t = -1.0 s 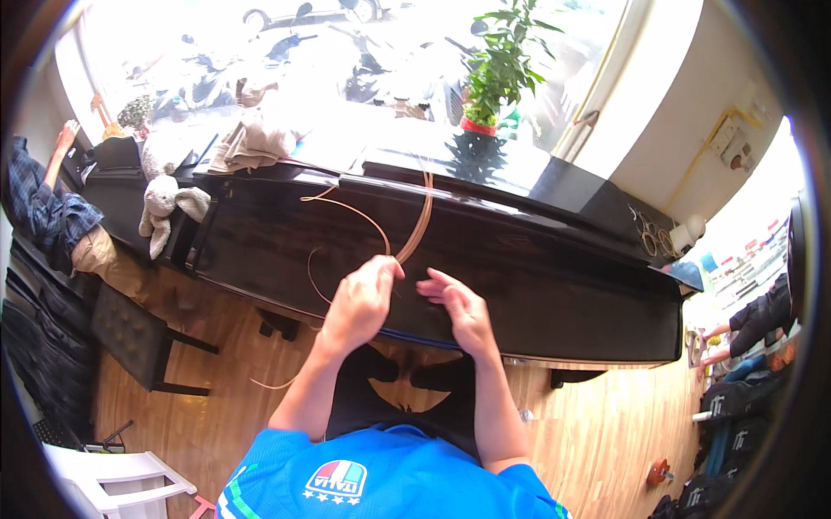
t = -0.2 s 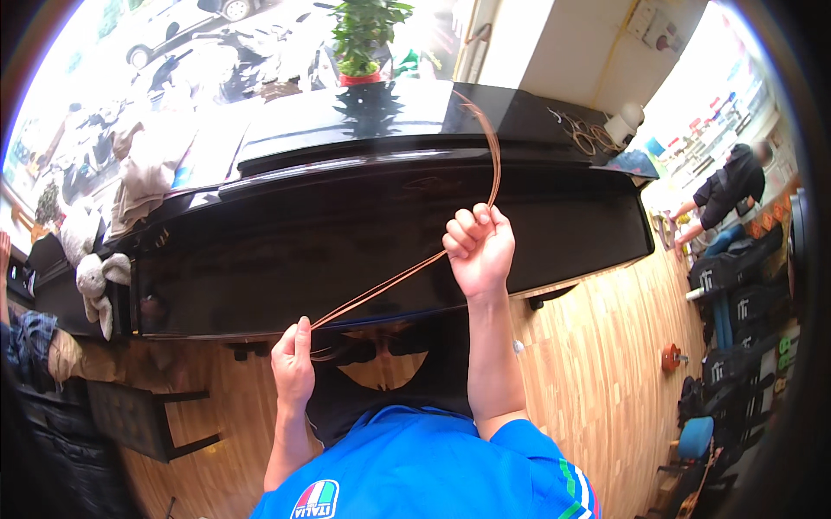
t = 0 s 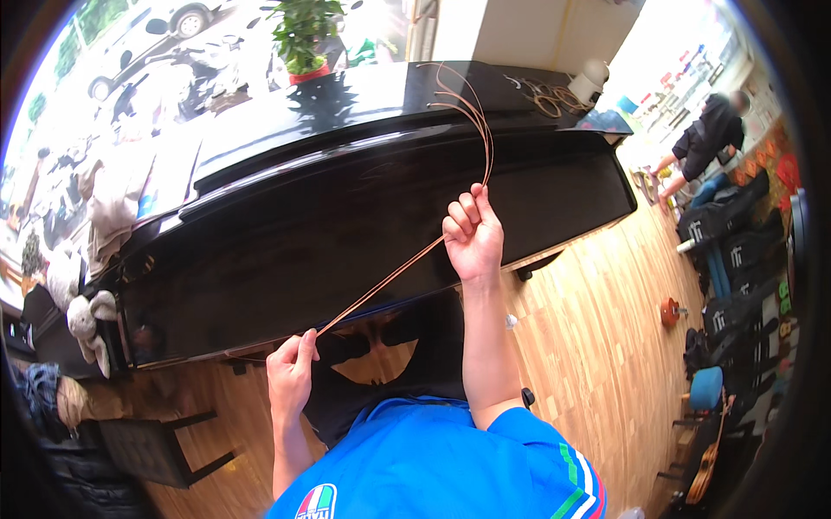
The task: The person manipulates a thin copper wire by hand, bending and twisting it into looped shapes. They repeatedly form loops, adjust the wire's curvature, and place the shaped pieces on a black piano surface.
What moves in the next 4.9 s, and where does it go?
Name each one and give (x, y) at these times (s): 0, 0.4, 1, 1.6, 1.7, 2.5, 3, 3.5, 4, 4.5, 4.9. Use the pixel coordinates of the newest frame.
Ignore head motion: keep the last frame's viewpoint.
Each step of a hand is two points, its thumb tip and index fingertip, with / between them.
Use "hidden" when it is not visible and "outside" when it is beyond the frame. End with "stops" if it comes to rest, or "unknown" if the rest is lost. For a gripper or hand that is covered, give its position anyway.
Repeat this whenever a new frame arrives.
bundle of thin copper wires: (415, 258) (452, 255) (410, 244) (387, 265) (373, 274) (392, 260) (389, 283) (375, 280) (371, 283) (365, 288) (378, 287)
left hand: (310, 332)/(313, 358) (305, 339)/(305, 363) (283, 354)/(288, 355) (335, 285)/(328, 264) (360, 253)/(358, 232) (372, 287)/(382, 290) (370, 269)/(370, 248) (368, 257)/(374, 252) (368, 265)/(377, 256) (368, 268)/(376, 261) (379, 279)/(388, 272)
right hand: (487, 188)/(478, 190) (529, 206)/(522, 194) (477, 187)/(467, 183) (397, 226)/(387, 224) (387, 233)/(377, 231) (446, 194)/(433, 187) (399, 239)/(387, 239) (372, 288)/(364, 284) (368, 295)/(358, 288) (390, 271)/(385, 259) (388, 263)/(380, 256)

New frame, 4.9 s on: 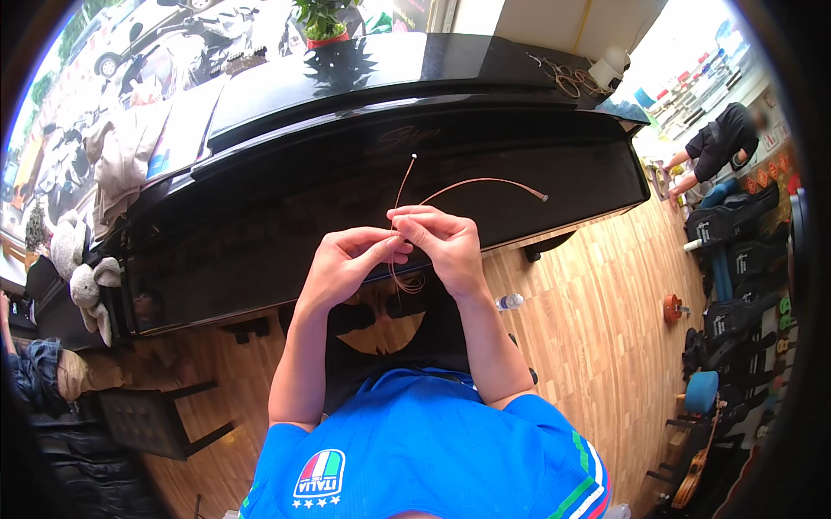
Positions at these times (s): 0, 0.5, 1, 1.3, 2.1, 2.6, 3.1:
bundle of thin copper wires: (393, 249) (408, 236) (433, 225) (428, 235) (404, 257) (404, 262) (388, 268)
left hand: (395, 241)/(404, 235) (395, 249)/(404, 246) (393, 266)/(399, 262) (388, 254)/(395, 244) (401, 250)/(400, 222) (402, 245)/(412, 245) (394, 231)/(406, 224)
right hand: (405, 224)/(397, 218) (438, 198)/(427, 188) (491, 176)/(479, 165) (475, 182)/(464, 175) (417, 207)/(406, 200) (411, 214)/(412, 187) (403, 219)/(400, 202)

